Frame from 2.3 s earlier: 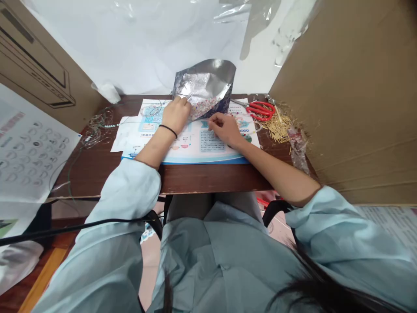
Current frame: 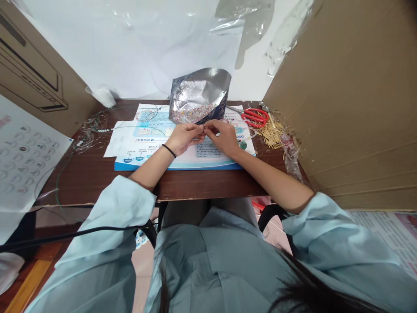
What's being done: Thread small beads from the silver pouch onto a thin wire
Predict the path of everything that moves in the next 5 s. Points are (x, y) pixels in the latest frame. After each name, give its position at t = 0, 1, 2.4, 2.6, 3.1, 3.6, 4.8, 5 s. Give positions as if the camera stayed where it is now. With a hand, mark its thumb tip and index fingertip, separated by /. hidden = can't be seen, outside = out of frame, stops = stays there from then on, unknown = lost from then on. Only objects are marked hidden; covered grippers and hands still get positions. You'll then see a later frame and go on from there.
left hand: (206, 126)/(203, 131) (164, 102)/(164, 106) (193, 118)/(194, 117) (201, 127)/(205, 127) (200, 128)/(201, 132) (189, 130)/(194, 132) (185, 129)/(189, 132) (183, 127)/(188, 129)
right hand: (205, 129)/(203, 130) (209, 129)/(210, 130) (211, 127)/(207, 113) (204, 130)/(201, 114) (200, 132)/(203, 132) (204, 133)/(204, 134) stops

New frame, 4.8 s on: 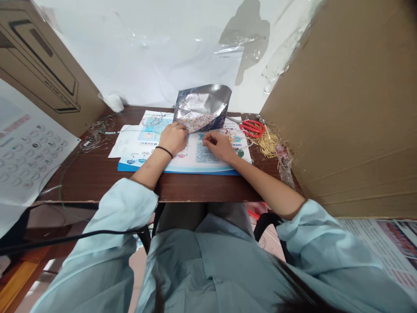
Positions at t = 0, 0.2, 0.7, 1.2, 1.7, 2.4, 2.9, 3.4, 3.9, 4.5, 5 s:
left hand: (187, 136)/(191, 138) (186, 134)/(190, 136) (201, 131)/(201, 128) (204, 138)/(203, 135) (204, 137)/(203, 134) (204, 139)/(201, 135) (204, 138)/(202, 135) stops
right hand: (204, 142)/(204, 143) (204, 141)/(203, 143) (207, 137)/(207, 140) stops

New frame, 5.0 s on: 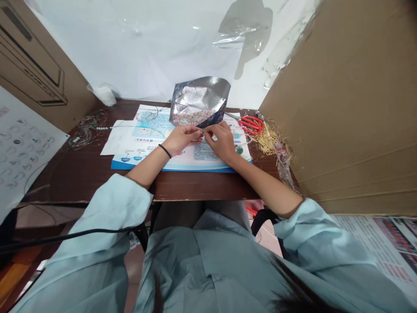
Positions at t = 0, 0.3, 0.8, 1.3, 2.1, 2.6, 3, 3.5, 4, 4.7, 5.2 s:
thin green beading wire: (141, 127) (141, 127) (141, 127) (142, 127) (142, 127) (142, 127) (141, 126) (140, 124) (133, 121) (121, 112) (136, 121)
left hand: (204, 132)/(202, 134) (204, 133)/(201, 133) (204, 134)/(201, 134) (204, 134)/(202, 134) (205, 133)/(203, 134) (205, 133)/(203, 134) (205, 132)/(202, 135) (204, 131)/(201, 136) (170, 105)/(171, 109) (161, 99)/(163, 102) (205, 113)/(206, 118)
right hand: (206, 132)/(204, 135) (207, 132)/(204, 135) (206, 132)/(204, 135) (206, 131)/(205, 135) (206, 132)/(205, 136) (206, 131)/(204, 136) (204, 132)/(203, 136) (203, 134)/(201, 135) (211, 133)/(211, 135) (213, 131)/(213, 127) (96, 209)/(59, 207)

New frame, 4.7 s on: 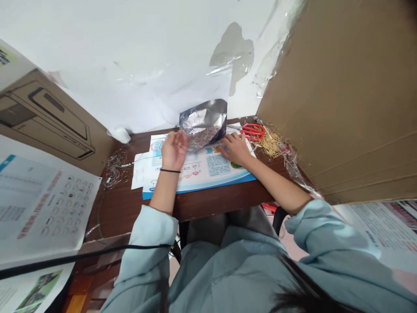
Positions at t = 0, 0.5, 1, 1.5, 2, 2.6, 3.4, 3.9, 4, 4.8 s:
thin green beading wire: (151, 156) (163, 160) (163, 160) (161, 156) (163, 155) (162, 155) (166, 154) stops
left hand: (173, 132)/(177, 135) (211, 132)/(213, 135) (206, 135)/(206, 139) (208, 139)/(207, 146) (207, 130)/(207, 134) (213, 150)/(213, 148) stops
right hand: (222, 146)/(220, 142) (155, 240)/(128, 244) (199, 160)/(189, 146) (214, 143)/(213, 145) (218, 141)/(216, 143) (215, 143)/(213, 147) (217, 141)/(213, 141) (216, 144)/(215, 147) stops

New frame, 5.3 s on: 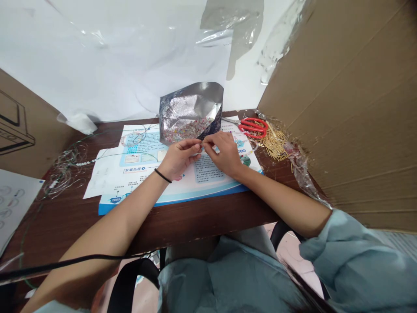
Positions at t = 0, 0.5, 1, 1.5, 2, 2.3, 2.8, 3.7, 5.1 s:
thin green beading wire: (132, 154) (131, 154) (131, 153) (131, 153) (131, 153) (126, 154) (121, 154) (143, 154) (124, 153)
left hand: (202, 146)/(199, 143) (203, 147)/(199, 144) (203, 146)/(201, 146) (202, 143)/(201, 146) (203, 145)/(199, 154) (177, 131)/(176, 138) (152, 125)/(154, 126) unknown
right hand: (204, 143)/(203, 147) (204, 143)/(202, 148) (202, 144)/(200, 147) (202, 144)/(201, 147) (201, 147)/(198, 149) (204, 144)/(204, 147) (207, 148)/(209, 150) (208, 158)/(207, 160) (200, 152)/(201, 155)

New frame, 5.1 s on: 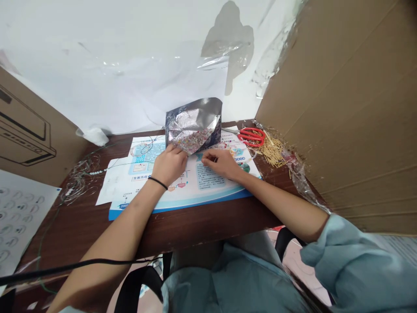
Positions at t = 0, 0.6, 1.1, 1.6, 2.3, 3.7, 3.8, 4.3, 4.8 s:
left hand: (187, 157)/(188, 163) (189, 156)/(192, 156) (189, 152)/(192, 155) (197, 158)/(200, 159) (200, 158)/(199, 158) stops
right hand: (203, 160)/(203, 163) (203, 161)/(203, 164) (202, 162)/(203, 165) (205, 154)/(200, 154) (207, 155)/(207, 160) stops

